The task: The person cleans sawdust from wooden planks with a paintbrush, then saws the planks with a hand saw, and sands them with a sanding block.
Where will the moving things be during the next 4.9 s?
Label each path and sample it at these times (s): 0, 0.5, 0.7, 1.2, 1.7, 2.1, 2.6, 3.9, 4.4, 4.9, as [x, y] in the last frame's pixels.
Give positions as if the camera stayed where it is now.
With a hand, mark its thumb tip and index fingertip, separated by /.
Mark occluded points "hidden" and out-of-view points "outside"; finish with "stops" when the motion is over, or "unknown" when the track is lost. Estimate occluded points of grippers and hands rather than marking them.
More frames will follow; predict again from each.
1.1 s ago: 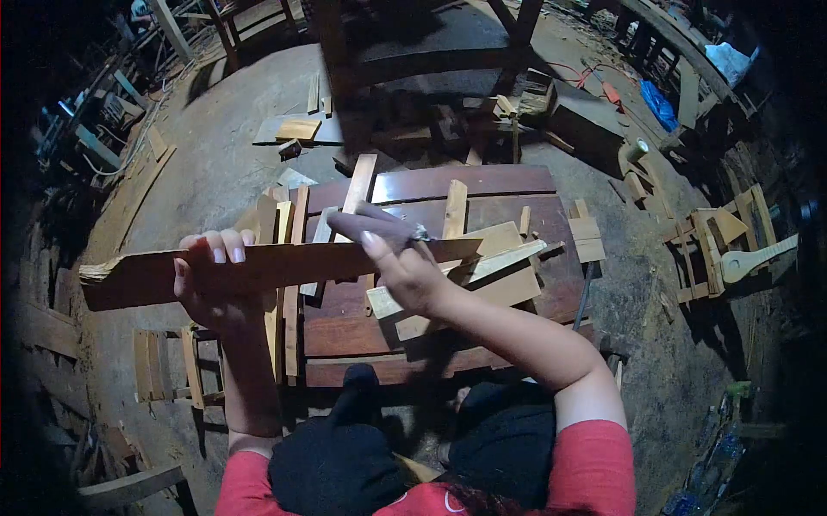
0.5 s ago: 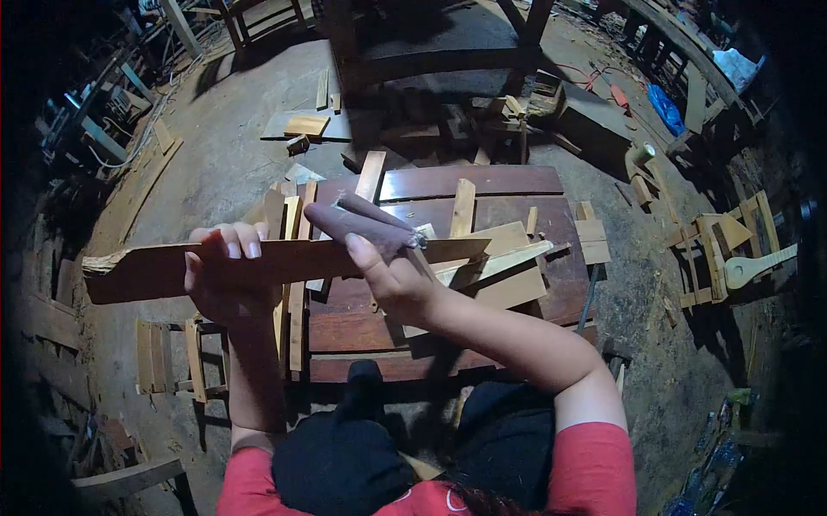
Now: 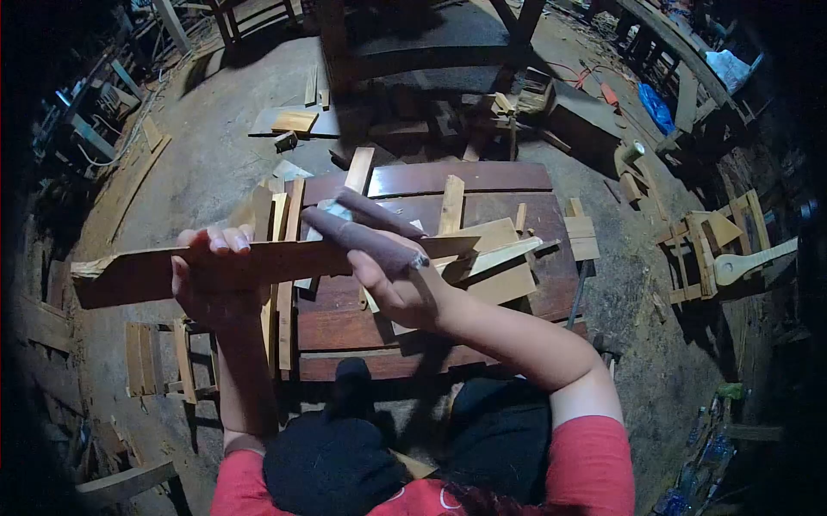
long shaped wooden plank: [274, 262] [284, 251] [289, 258] [285, 272] [265, 291] [276, 300] [287, 310] [263, 220] [278, 256] [279, 286]
folded maroon sandpaper block: [364, 232] [480, 240] [414, 237] [433, 235] [447, 226] [458, 229] [441, 232] [453, 208] [404, 233] [468, 238]
left hand: [170, 264]/[197, 237] [158, 267]/[206, 248] [169, 269]/[205, 256] [194, 266]/[209, 274] [187, 299]/[216, 296] [201, 300]/[223, 311] [217, 316]/[225, 328] [136, 264]/[170, 208] [142, 282]/[173, 244] [147, 324]/[177, 282]
right hand: [368, 249]/[343, 213] [470, 244]/[460, 231] [403, 249]/[389, 224] [420, 242]/[408, 230] [438, 231]/[423, 219] [454, 233]/[437, 222] [439, 235]/[423, 226] [431, 238]/[427, 216] [380, 274]/[379, 221] [459, 235]/[442, 234]

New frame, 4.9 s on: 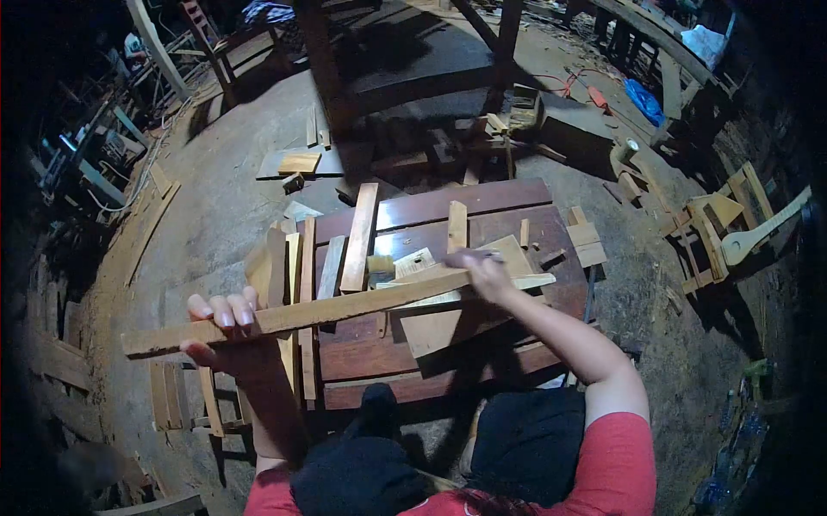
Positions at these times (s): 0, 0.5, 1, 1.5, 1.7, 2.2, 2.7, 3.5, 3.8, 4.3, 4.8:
long shaped wooden plank: [300, 315] [318, 317] [321, 299] [321, 300] [318, 303] [324, 311] [319, 312] [286, 312] [290, 311] [300, 309] [314, 305]
folded maroon sandpaper block: [473, 259] [491, 259] [490, 254] [387, 268] [444, 254] [411, 254] [409, 253] [448, 256] [409, 255] [435, 252] [422, 257]
left hand: [181, 352]/[208, 315] [178, 372]/[199, 299] [182, 299]/[211, 296] [203, 332]/[219, 307] [210, 346]/[221, 312] [227, 389]/[231, 333] [213, 410]/[228, 305] [192, 362]/[229, 313] [190, 353]/[228, 313] [190, 345]/[229, 316] [189, 345]/[229, 315]
right hand: [463, 257]/[448, 258] [486, 260]/[472, 263] [482, 254]/[474, 256] [386, 297]/[359, 263] [443, 268]/[425, 246] [416, 278]/[388, 252] [414, 268]/[383, 251] [445, 273]/[432, 250] [412, 269]/[390, 250] [432, 265]/[414, 248] [423, 270]/[407, 254]

